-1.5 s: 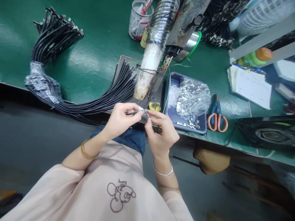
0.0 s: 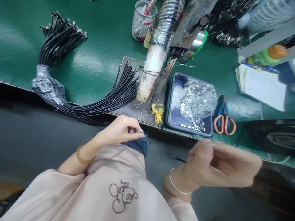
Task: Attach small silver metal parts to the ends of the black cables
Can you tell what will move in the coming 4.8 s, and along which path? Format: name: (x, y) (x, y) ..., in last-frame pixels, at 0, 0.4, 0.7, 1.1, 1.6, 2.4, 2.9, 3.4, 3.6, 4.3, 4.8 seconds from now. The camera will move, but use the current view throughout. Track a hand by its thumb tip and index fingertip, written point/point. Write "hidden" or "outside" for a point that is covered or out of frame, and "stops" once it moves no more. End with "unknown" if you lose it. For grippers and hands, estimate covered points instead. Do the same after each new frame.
black cable: hidden (134, 91) (117, 92) (134, 119) (133, 120) (134, 122) (134, 124) (132, 120) (133, 117) (135, 118) (135, 124)
small silver metal part: hidden hidden hidden (180, 128) (149, 117) (148, 121) (147, 123) (148, 119) (147, 116) (148, 118) (149, 119)
thin silver solder wire: (179, 85) (183, 82) (181, 80) (179, 84) (174, 94) (172, 96) (171, 95) (170, 96) (172, 94) stops
left hand: (143, 133)/(140, 137) (129, 98)/(132, 103) (124, 95)/(122, 92) (153, 129)/(145, 127) (149, 123)/(144, 122) (149, 125)/(147, 127) (149, 123)/(142, 132) (149, 123)/(143, 123) (150, 119)/(143, 122) (148, 121)/(143, 124) (147, 122)/(144, 124)
right hand: (196, 136)/(197, 140) (190, 119)/(194, 122) (190, 122)/(194, 124) (179, 122)/(184, 128) (154, 122)/(153, 123) (150, 122)/(148, 123) (149, 123)/(147, 125) (153, 125)/(153, 125) (154, 123)/(153, 124) (152, 120)/(151, 121) (149, 121)/(149, 123)

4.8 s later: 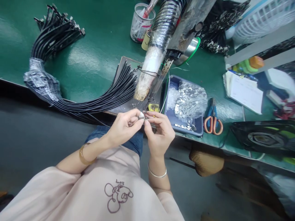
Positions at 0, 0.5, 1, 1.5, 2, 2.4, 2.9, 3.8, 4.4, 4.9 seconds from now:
black cable: (132, 122) (129, 117) (130, 118) (131, 120) (129, 118) (130, 117) (131, 114) (131, 111) (132, 116) (132, 118)
small silver metal part: (145, 118) (141, 118) (143, 119) (143, 121) (143, 119) (144, 117) (145, 113) (145, 110) (143, 117) (142, 119)
left hand: (143, 121)/(140, 123) (142, 119)/(137, 120) (143, 121)/(138, 121) (142, 123)/(139, 123) (144, 119)/(140, 123) (147, 117)/(140, 122) (148, 114)/(142, 116) (145, 113)/(142, 115) (141, 119)/(139, 122) (140, 121)/(137, 123)
right hand: (145, 120)/(145, 122) (155, 120)/(155, 122) (150, 122)/(150, 123) (145, 123)/(143, 123) (152, 123)/(150, 125) (146, 121)/(146, 124) (147, 117)/(146, 120) (147, 115)/(147, 119) (145, 118)/(143, 120) (145, 119)/(142, 121)

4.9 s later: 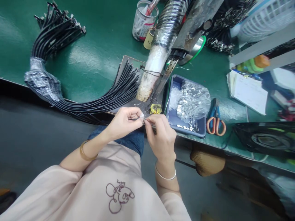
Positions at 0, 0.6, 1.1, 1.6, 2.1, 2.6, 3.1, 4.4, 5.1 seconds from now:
black cable: (135, 118) (134, 122) (134, 117) (136, 113) (135, 112) (135, 113) (134, 113) (134, 129) (131, 120)
small silver metal part: (144, 120) (147, 121) (147, 116) (148, 112) (148, 111) (149, 111) (147, 111) (149, 127) (146, 122)
thin silver solder wire: (171, 94) (170, 95) (171, 95) (171, 93) (173, 92) (173, 92) (172, 91) (169, 97) (179, 83)
left hand: (143, 122)/(139, 124) (143, 124)/(141, 125) (145, 118)/(141, 119) (148, 114)/(144, 113) (148, 112)/(144, 112) (147, 114)/(144, 114) (146, 113)/(144, 114) (146, 130)/(144, 132) (149, 124)/(141, 126)
right hand: (147, 120)/(144, 122) (151, 119)/(151, 123) (166, 121)/(170, 115) (150, 117)/(149, 121) (151, 117)/(151, 121) (151, 117)/(151, 121) (150, 118)/(150, 124) (159, 127)/(157, 130) (174, 113)/(176, 115)

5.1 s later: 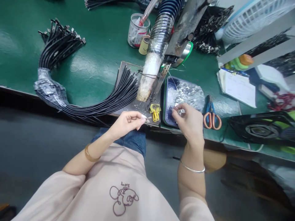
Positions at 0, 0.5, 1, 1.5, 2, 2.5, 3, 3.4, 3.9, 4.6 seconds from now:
black cable: (134, 120) (136, 121) (137, 122) (139, 122) (140, 124) (136, 115) (136, 111) (136, 113) (138, 134) hidden
small silver metal part: (148, 120) (149, 117) (152, 117) (151, 118) (151, 121) (148, 112) (149, 109) (148, 112) (150, 138) hidden
thin silver solder wire: (174, 83) (173, 82) (170, 94) (170, 94) (168, 94) (169, 93) (170, 91) (169, 92) (190, 102) hidden
left hand: (151, 121)/(144, 125) (148, 119)/(144, 123) (146, 120)/(143, 125) (145, 120)/(143, 126) (145, 121)/(147, 126) (148, 115)/(147, 117) (147, 110)/(145, 114) (146, 114)/(143, 117) (147, 138)/(145, 143) (129, 110)/(132, 113)
right hand: (173, 111)/(174, 113) (179, 110)/(178, 112) (158, 116)/(152, 122) (153, 117)/(151, 125) (155, 117)/(156, 124) (151, 118)/(150, 121) (151, 114)/(150, 117) (150, 118)/(149, 123) (203, 132)/(204, 140) (181, 114)/(187, 117)

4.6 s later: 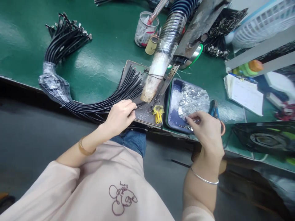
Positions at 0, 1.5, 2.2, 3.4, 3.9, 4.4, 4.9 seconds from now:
black cable: (139, 106) (138, 119) (139, 122) (137, 120) (138, 115) (139, 112) (139, 112)
small silver metal part: hidden (149, 119) (153, 120) (151, 119) (151, 114) (152, 111) (152, 111)
left hand: (131, 110)/(134, 113) (151, 121)/(147, 119) (151, 122)/(150, 125) (150, 123)/(145, 124) (152, 118)/(148, 120) (151, 113)/(150, 115) (151, 113)/(150, 115)
right hand: (184, 117)/(190, 120) (153, 123)/(153, 123) (155, 121)/(153, 120) (154, 125)/(155, 124) (153, 120)/(152, 122) (153, 116)/(152, 118) (154, 115)/(152, 119)

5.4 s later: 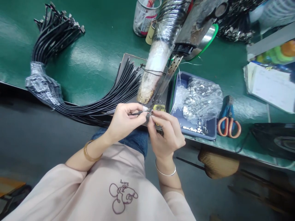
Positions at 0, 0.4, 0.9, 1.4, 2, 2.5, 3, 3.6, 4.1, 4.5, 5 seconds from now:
black cable: (135, 114) (135, 114) (134, 115) (134, 115) (135, 115) (135, 116) (134, 115) (134, 126) (132, 138) (133, 124) (135, 124)
small silver metal part: (150, 112) (149, 112) (148, 114) (149, 113) (149, 113) (148, 111) (149, 112) (150, 125) (144, 148) (147, 128) (150, 122)
thin silver solder wire: (179, 91) (178, 91) (177, 90) (180, 91) (179, 91) (177, 91) (177, 91) (182, 97) (184, 85) (186, 81) (177, 94)
left hand: (148, 115)/(148, 117) (148, 117)/(148, 118) (147, 117)/(148, 118) (148, 117)/(147, 119) (148, 116)/(149, 119) (146, 116)/(143, 118) (146, 115)/(145, 119) (147, 129)/(145, 130) (142, 150)/(140, 149) (149, 128)/(141, 132) (147, 124)/(142, 128)
right hand: (152, 117)/(150, 120) (151, 115)/(150, 120) (151, 119)/(150, 123) (152, 118)/(151, 122) (151, 118)/(151, 123) (151, 117)/(149, 120) (150, 118)/(149, 123) (156, 129)/(156, 128) (181, 118)/(180, 123) (177, 112)/(180, 117) (159, 123)/(154, 126)

